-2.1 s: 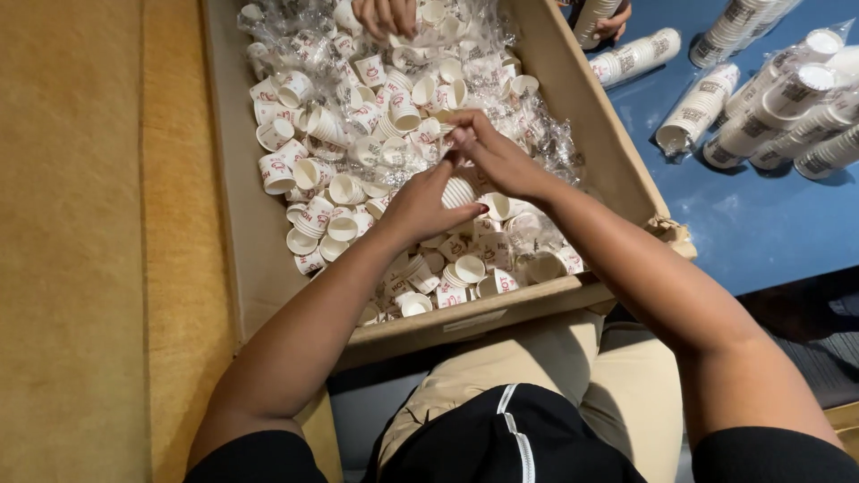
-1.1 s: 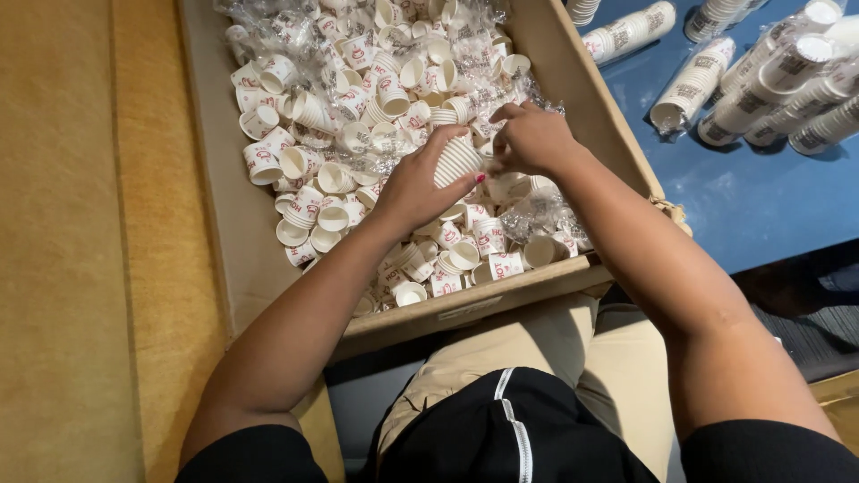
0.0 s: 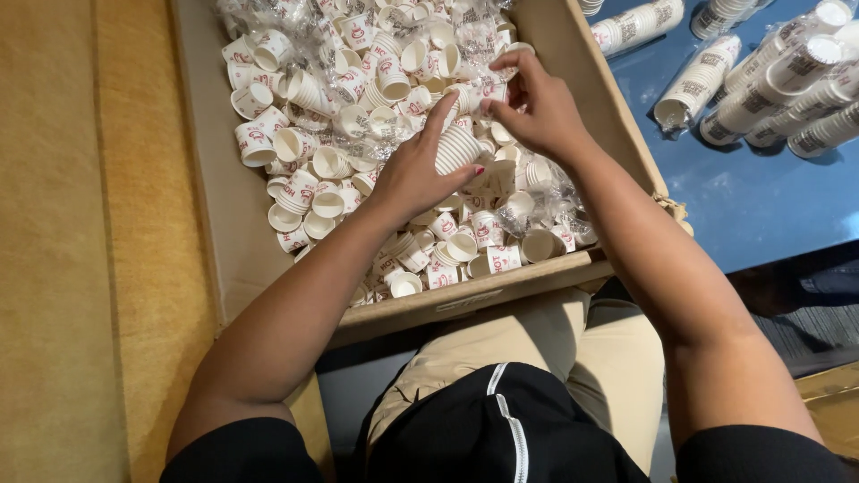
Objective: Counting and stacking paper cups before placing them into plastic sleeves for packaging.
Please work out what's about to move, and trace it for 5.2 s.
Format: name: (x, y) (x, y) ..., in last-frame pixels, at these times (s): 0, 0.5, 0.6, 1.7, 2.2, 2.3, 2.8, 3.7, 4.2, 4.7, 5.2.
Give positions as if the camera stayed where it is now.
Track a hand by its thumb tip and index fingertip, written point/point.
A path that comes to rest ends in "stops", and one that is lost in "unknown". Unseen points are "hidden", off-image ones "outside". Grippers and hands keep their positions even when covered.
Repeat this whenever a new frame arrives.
stack of white paper cups: (451, 153) (464, 156) (466, 155) (459, 142) (464, 149) (468, 146) (475, 153) (464, 163) (470, 168) (473, 168) (479, 170)
left hand: (480, 172)/(452, 90) (487, 174)/(476, 116) (489, 176)/(480, 117) (482, 158)/(468, 98) (485, 169)/(471, 88) (487, 166)/(481, 97) (495, 173)/(494, 108) (488, 182)/(475, 99) (491, 187)/(488, 130) (489, 187)/(489, 128) (496, 187)/(499, 129)
right hand: (488, 126)/(495, 86) (510, 176)/(498, 140) (509, 180)/(499, 147) (487, 181)/(485, 162) (487, 124)/(473, 91) (507, 99)/(494, 82) (496, 234)/(479, 207) (493, 120)/(490, 142) (480, 157)/(475, 170) (517, 213)/(491, 205) (524, 225)/(499, 189)

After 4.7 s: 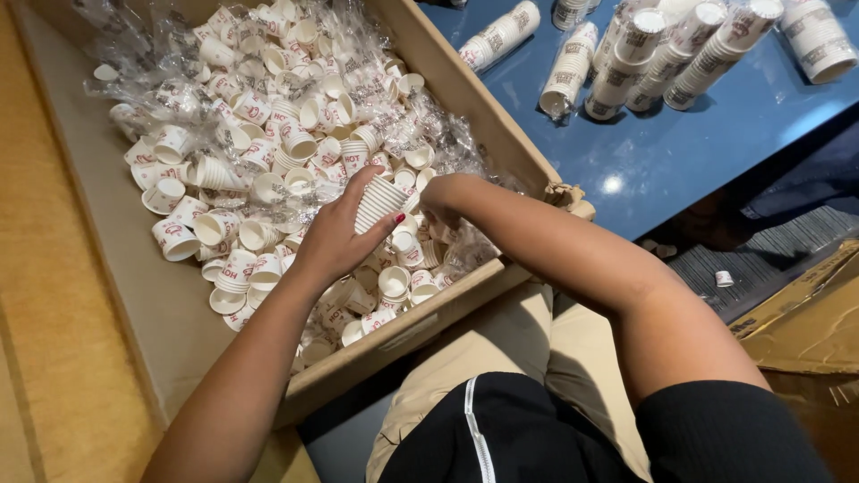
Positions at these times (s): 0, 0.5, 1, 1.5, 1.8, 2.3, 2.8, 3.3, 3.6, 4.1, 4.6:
stack of white paper cups: (373, 207) (379, 207) (371, 197) (362, 192) (391, 205) (394, 213) (391, 210) (382, 206) (366, 207) (364, 201) (368, 198)
left hand: (393, 220)/(376, 166) (399, 218)/(385, 165) (396, 215)/(370, 150) (388, 202)/(357, 149) (412, 215)/(392, 151) (412, 239)/(409, 170) (413, 228)/(402, 161) (402, 228)/(386, 159) (393, 229)/(365, 154) stops
right hand: (442, 229)/(417, 229) (452, 238)/(419, 213) (380, 143)/(374, 116) (427, 228)/(433, 213) (421, 207)/(422, 197) (405, 204)/(391, 181) (421, 212)/(424, 198) (431, 205)/(431, 197) (409, 162)/(407, 154) (433, 189)/(429, 190) (425, 215)/(423, 187)

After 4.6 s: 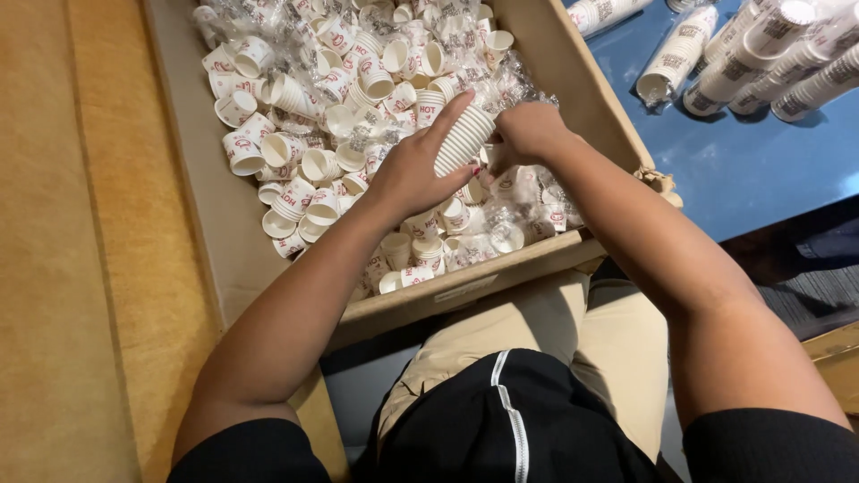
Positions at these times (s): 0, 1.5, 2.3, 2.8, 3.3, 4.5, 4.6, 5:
stack of white paper cups: (456, 144) (433, 129) (419, 115) (425, 125) (418, 121) (423, 119) (425, 120) (429, 130)
left hand: (470, 176)/(468, 90) (454, 146)/(430, 74) (442, 136)/(402, 53) (449, 148)/(417, 64) (443, 143)/(409, 63) (448, 146)/(421, 60) (446, 148)/(420, 61) (448, 160)/(410, 75)
right hand: (496, 178)/(499, 149) (477, 179)/(476, 163) (452, 215)/(434, 206) (456, 219)/(427, 198) (457, 156)/(454, 125) (444, 161)/(437, 137) (460, 141)/(469, 122) (454, 58)/(454, 88)

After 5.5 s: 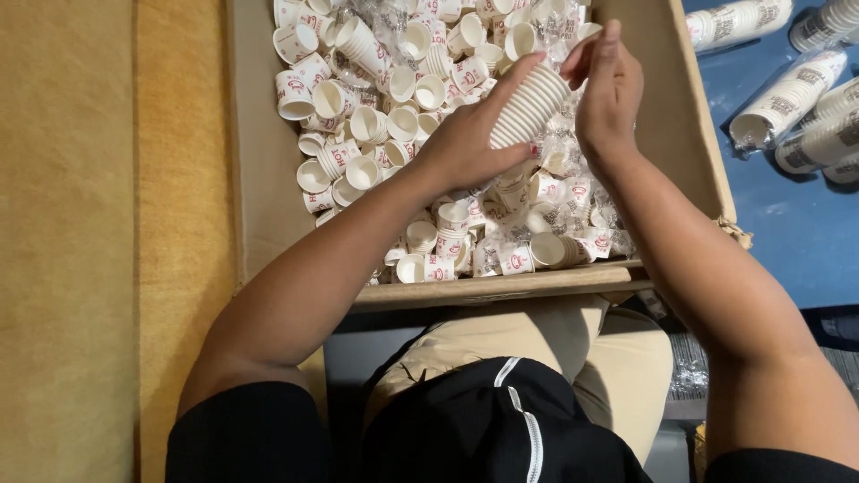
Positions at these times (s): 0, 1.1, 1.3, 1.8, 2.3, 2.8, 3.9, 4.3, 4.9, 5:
stack of white paper cups: (521, 115) (514, 134) (516, 104) (520, 127) (516, 120) (517, 116) (799, 280) outside outside outside
clear plastic sleeve: hidden hidden hidden hidden hidden hidden hidden (590, 216) (665, 98) (749, 189)
left hand: (527, 159)/(534, 56) (523, 168)/(535, 68) (527, 144)/(532, 40) (526, 165)/(539, 70) (533, 158)/(535, 64) (530, 150)/(530, 56) (573, 175)/(603, 185) (543, 249)/(575, 195) (662, 144)/(659, 134) (733, 217)/(734, 206)
right hand: (577, 54)/(561, 91) (547, 73)/(532, 35) (539, 107)/(536, 88) (546, 162)/(556, 122) (572, 60)/(562, 47) (528, 174)/(542, 148) (624, 223)/(672, 180) (833, 234)/outside (796, 318)/(824, 304) (782, 321)/(807, 286)

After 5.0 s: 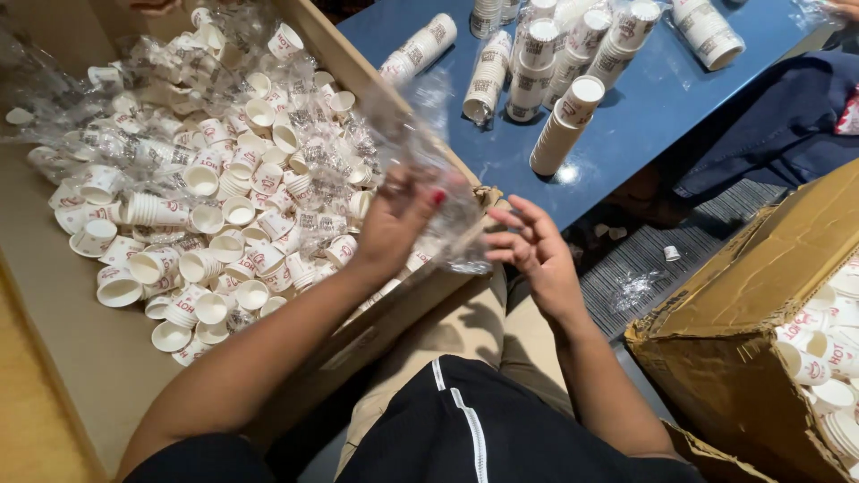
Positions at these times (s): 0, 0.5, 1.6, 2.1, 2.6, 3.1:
stack of white paper cups: (564, 127) (564, 127) (564, 127) (564, 127) (564, 127) (703, 132)
clear plastic sleeve: (427, 174) (515, 180) (623, 273) (684, 59) (605, 116) (704, 122)
left hand: (429, 197)/(433, 188) (480, 226)/(511, 218) (531, 191)/(548, 175) (575, 91)/(576, 87) (553, 154)/(541, 137) (593, 102)/(606, 101)
right hand: (520, 237)/(521, 204) (531, 256)/(526, 244) (549, 235)/(532, 208) (630, 109)/(627, 103) (594, 159)/(596, 159) (621, 144)/(622, 134)

